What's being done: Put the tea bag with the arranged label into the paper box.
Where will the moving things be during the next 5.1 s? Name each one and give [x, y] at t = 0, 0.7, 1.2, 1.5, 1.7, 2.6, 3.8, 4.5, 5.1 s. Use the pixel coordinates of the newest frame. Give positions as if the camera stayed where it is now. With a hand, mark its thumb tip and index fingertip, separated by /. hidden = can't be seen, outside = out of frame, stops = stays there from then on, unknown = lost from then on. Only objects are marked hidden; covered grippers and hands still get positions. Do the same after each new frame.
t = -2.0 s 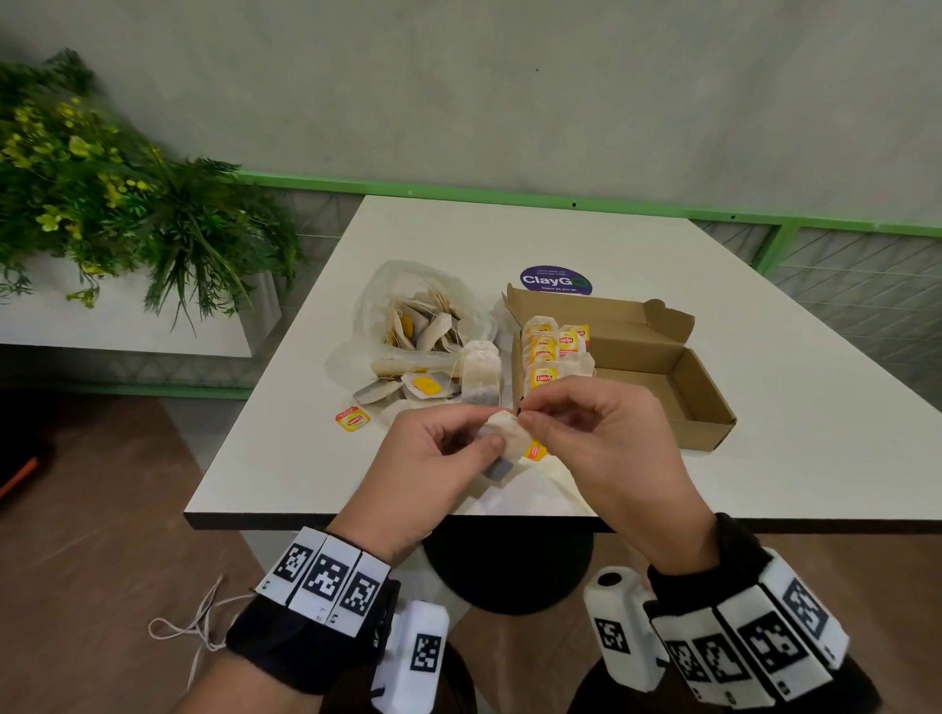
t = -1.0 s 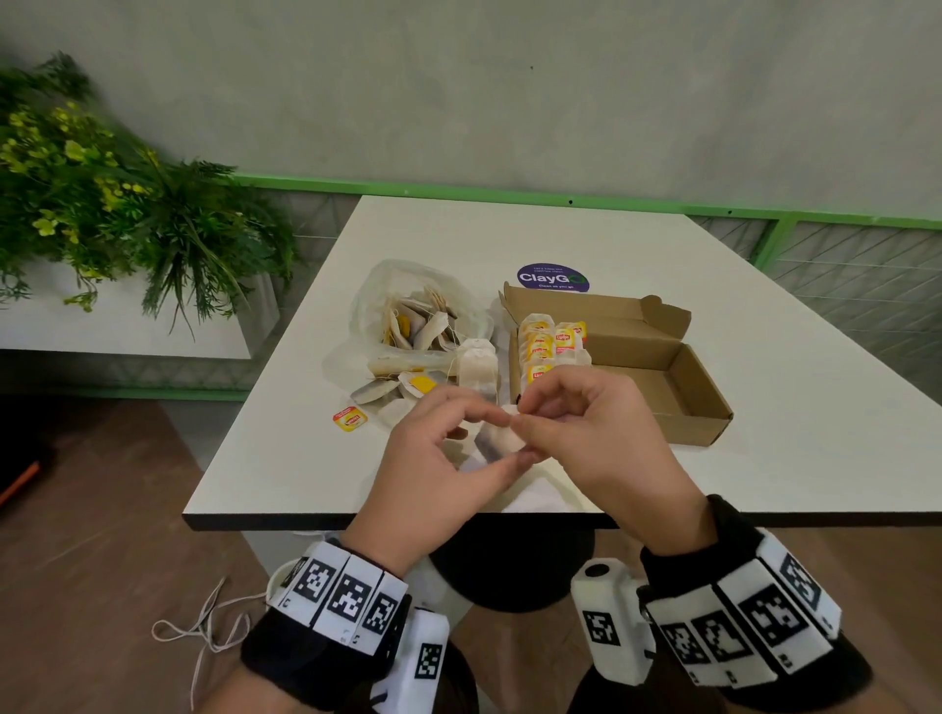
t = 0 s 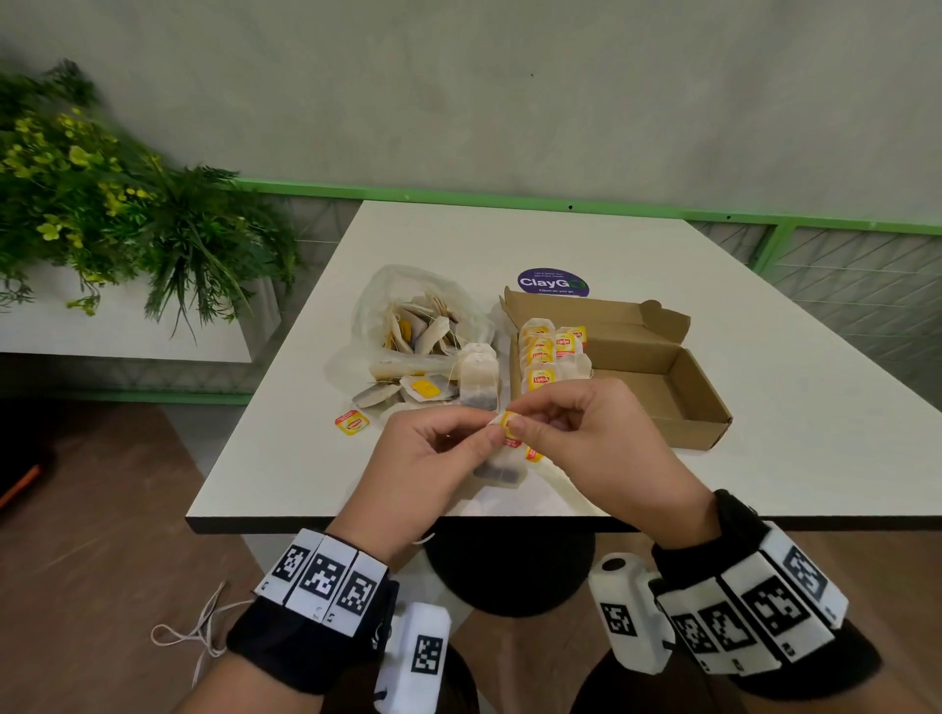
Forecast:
white tea bag with yellow label: [503, 453] [592, 383] [582, 383] [580, 380] stops
white tea bag with yellow label: [478, 377] [478, 377] [478, 377] [478, 377] [478, 377] [478, 377] [497, 420] [506, 457] [520, 456]
left hand: [496, 431]/[510, 426] [490, 425]/[501, 411] [483, 422]/[497, 413] [482, 424]/[494, 417] [484, 423]/[497, 417] [454, 437]/[465, 390] [494, 418]/[494, 410] [535, 468]/[500, 470] [523, 440]/[518, 449]
right hand: [511, 422]/[506, 423] [592, 359]/[601, 360] [573, 362]/[578, 361] [573, 386]/[586, 346] [574, 402]/[595, 355] [512, 497]/[517, 468] [654, 374]/[656, 382] [596, 436]/[590, 437] [553, 466]/[529, 436]

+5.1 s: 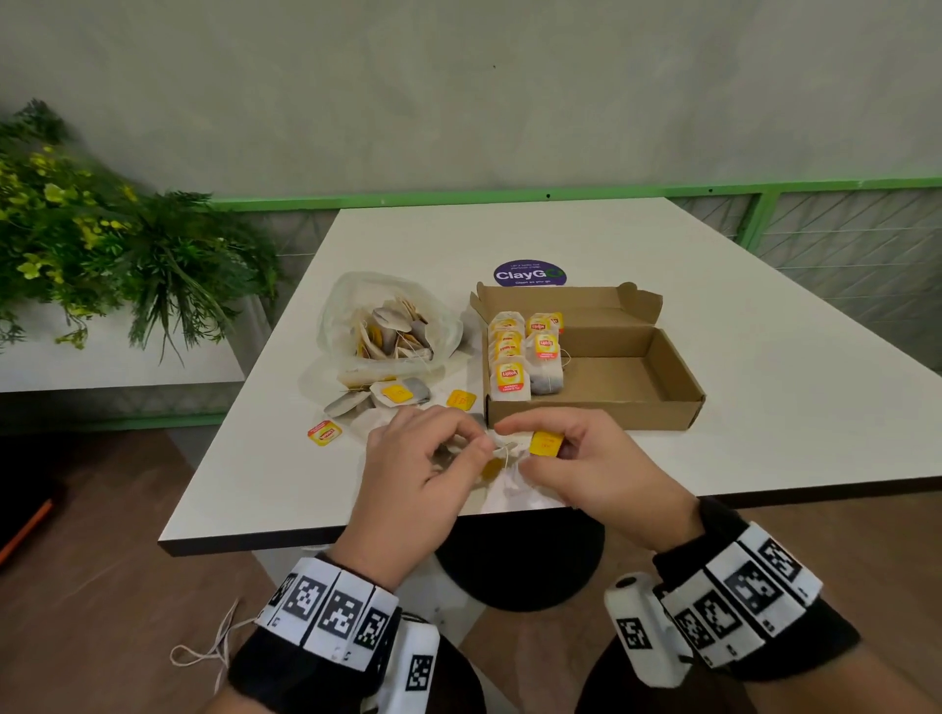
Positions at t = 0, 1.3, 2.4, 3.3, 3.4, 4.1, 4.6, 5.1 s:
white tea bag with yellow label: [492, 452] [494, 453] [482, 456] [497, 461] [492, 459] [474, 457] [467, 442] [465, 427]
left hand: [485, 437]/[483, 446] [478, 418]/[477, 428] [465, 410]/[471, 408] [506, 437]/[509, 436] [508, 439]/[510, 432] [482, 477]/[489, 394] [491, 430]/[498, 426] [483, 419]/[484, 413]
right hand: [523, 460]/[496, 432] [509, 442]/[510, 446] [499, 450]/[508, 455] [537, 454]/[521, 419] [547, 454]/[531, 414] [549, 343]/[526, 319] [554, 278]/[555, 281] [600, 310]/[603, 309]

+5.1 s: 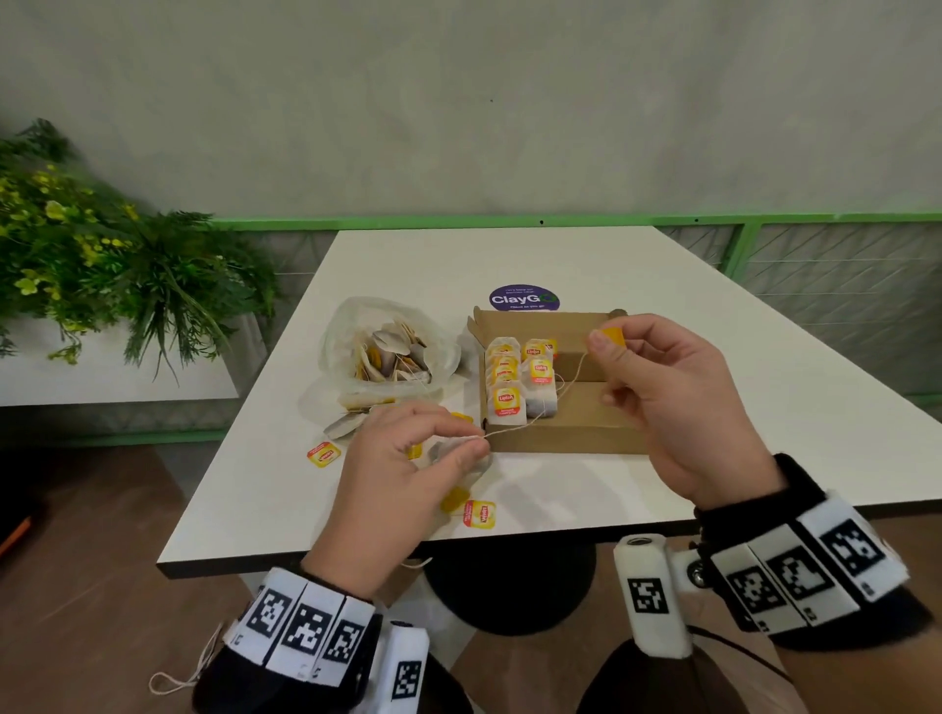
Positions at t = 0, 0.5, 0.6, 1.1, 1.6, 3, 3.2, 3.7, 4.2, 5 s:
white tea bag with yellow label: [464, 450] [485, 377] [478, 366] [512, 401] [567, 491] [560, 502] [562, 503] [564, 497] [541, 483] [557, 368]
left hand: [482, 444]/[483, 438] [478, 378]/[477, 354] [467, 363]/[468, 340] [492, 375]/[496, 367] [555, 461]/[568, 445] [556, 480]/[552, 413] [560, 480]/[550, 418] [592, 519]/[560, 479] [546, 474]/[552, 465] [418, 424]/[418, 415]
right hand: [595, 342]/[597, 340] [569, 410]/[567, 409] [556, 443]/[556, 441] [584, 477]/[570, 451] [572, 433]/[564, 435] [576, 469]/[566, 479] [573, 478]/[565, 481] [568, 460]/[565, 471] [562, 467]/[542, 474] [565, 358]/[574, 362]

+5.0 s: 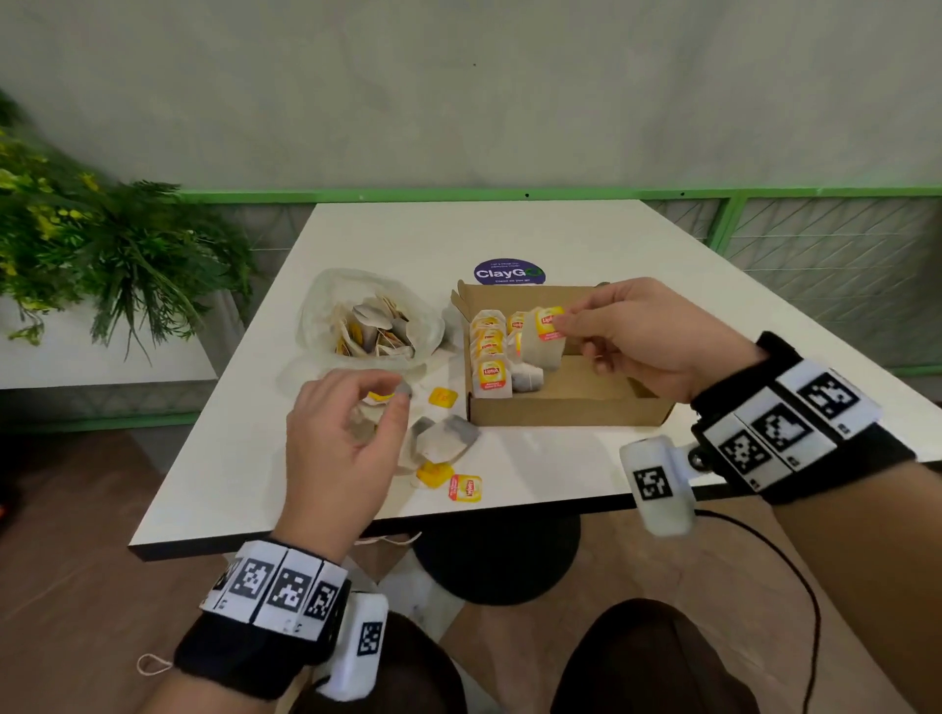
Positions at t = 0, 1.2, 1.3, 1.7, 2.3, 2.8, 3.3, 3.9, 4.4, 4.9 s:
white tea bag with yellow label: [543, 339] [527, 364] stops
white tea bag with yellow label: [447, 439] [447, 439] [447, 439] [453, 434] [492, 427] [533, 423] [521, 419] [568, 420] [547, 365] [539, 362]
left hand: [400, 398]/[401, 389] [418, 432]/[423, 427] [424, 460]/[438, 438] [436, 447]/[444, 445] [435, 428]/[436, 423] [451, 434]/[451, 427] [482, 457]/[488, 444] [450, 414]/[454, 406] [465, 419]/[467, 414] [492, 483]/[494, 472]
right hand: [551, 328]/[561, 333] [525, 387]/[539, 379] [525, 385]/[540, 376] [529, 347]/[536, 314] [501, 409]/[501, 416] [537, 404]/[544, 416] [525, 394]/[530, 407] [560, 406]/[576, 409] [569, 346]/[550, 352] [556, 339]/[549, 336]

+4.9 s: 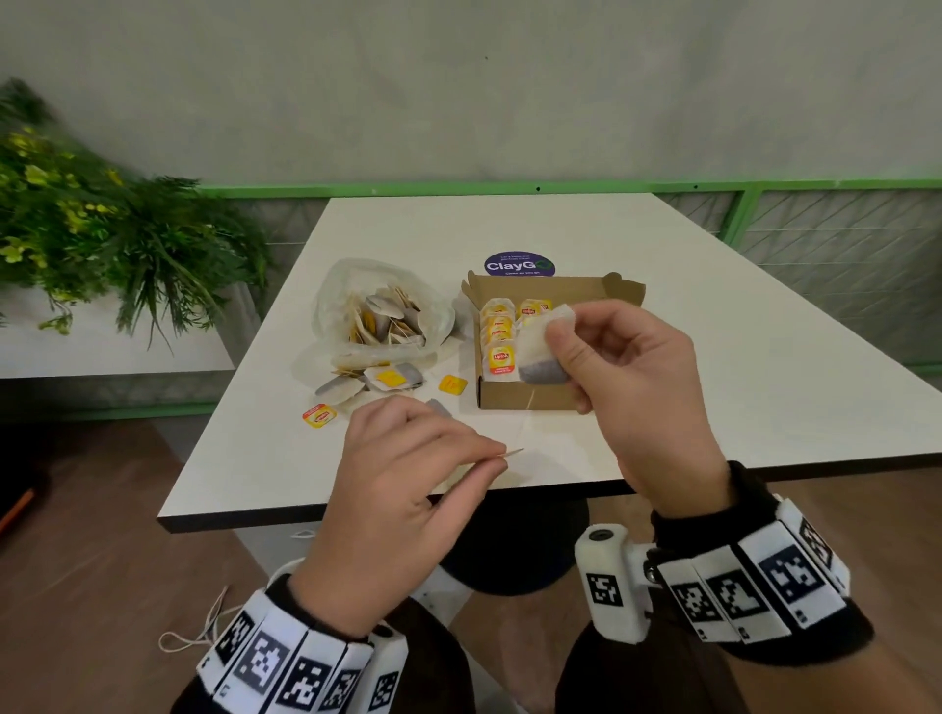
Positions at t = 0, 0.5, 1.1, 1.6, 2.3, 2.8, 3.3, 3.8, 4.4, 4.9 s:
white tea bag with yellow label: [545, 346] [520, 396] [559, 407] [564, 411] [565, 430] [536, 429] [520, 489] [520, 504] [523, 497] [525, 488]
left hand: [498, 462]/[501, 452] [512, 457]/[517, 444] [487, 454]/[483, 398] [512, 492]/[517, 474] [489, 451]/[476, 445] [529, 534]/[529, 522] [506, 442]/[505, 434] [508, 444]/[516, 424] [519, 478]/[525, 451] [516, 457]/[513, 466]
right hand: [561, 324]/[555, 322] [528, 385]/[505, 396] [533, 444]/[511, 402] [518, 438]/[527, 413] [566, 415]/[534, 419] [536, 418]/[521, 440] [520, 479]/[505, 487] [514, 493]/[514, 503] [519, 484]/[501, 493] [517, 485]/[526, 459]

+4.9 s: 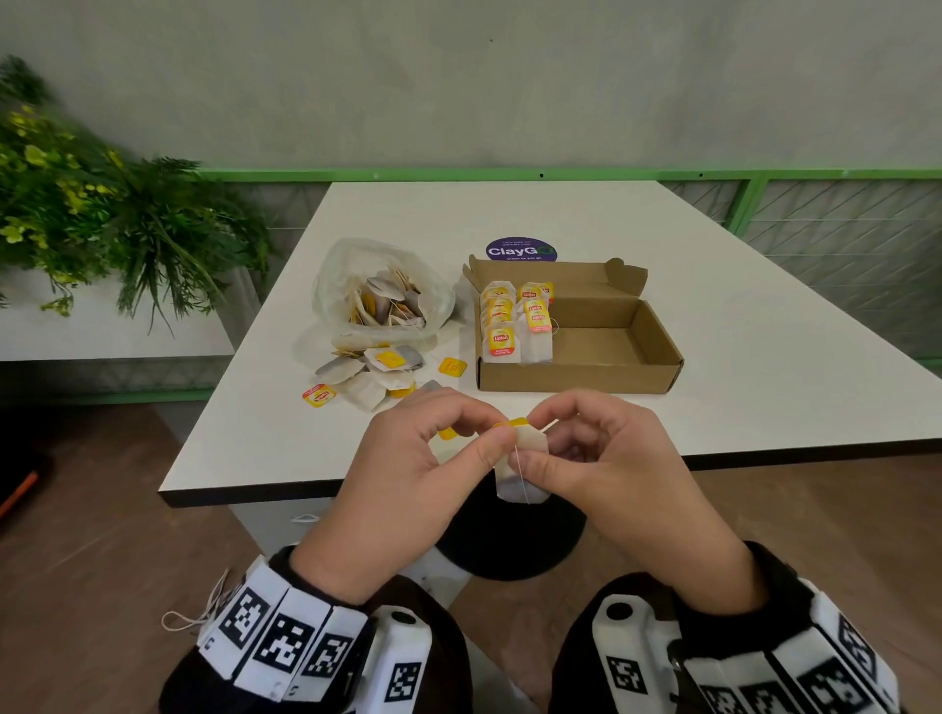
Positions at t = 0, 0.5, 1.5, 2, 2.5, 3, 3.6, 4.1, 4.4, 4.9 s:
white tea bag with yellow label: [523, 464] [521, 458] [509, 440] [535, 336] [537, 334] [536, 340] [529, 342] [529, 339] [537, 337] [537, 337]
white tea bag with yellow label: [426, 397] [426, 397] [426, 397] [426, 397] [426, 397] [426, 397] [426, 397] [426, 397] [428, 393] [470, 389]
left hand: [514, 433]/[511, 441] [509, 421]/[515, 430] [494, 414]/[511, 434] [456, 363]/[480, 395] [388, 358]/[410, 384] [386, 369]/[405, 395] [391, 371]/[408, 401] [442, 441]/[450, 408] [412, 412]/[421, 399] [453, 392]/[456, 363]
right hand: [515, 461]/[525, 436] [529, 433]/[521, 412] [490, 452]/[498, 417] [523, 322]/[524, 319] [530, 326]/[540, 312] [538, 341]/[546, 324] [527, 351]/[536, 365] [533, 351]/[528, 366] [545, 332]/[527, 338] [466, 391]/[467, 389]

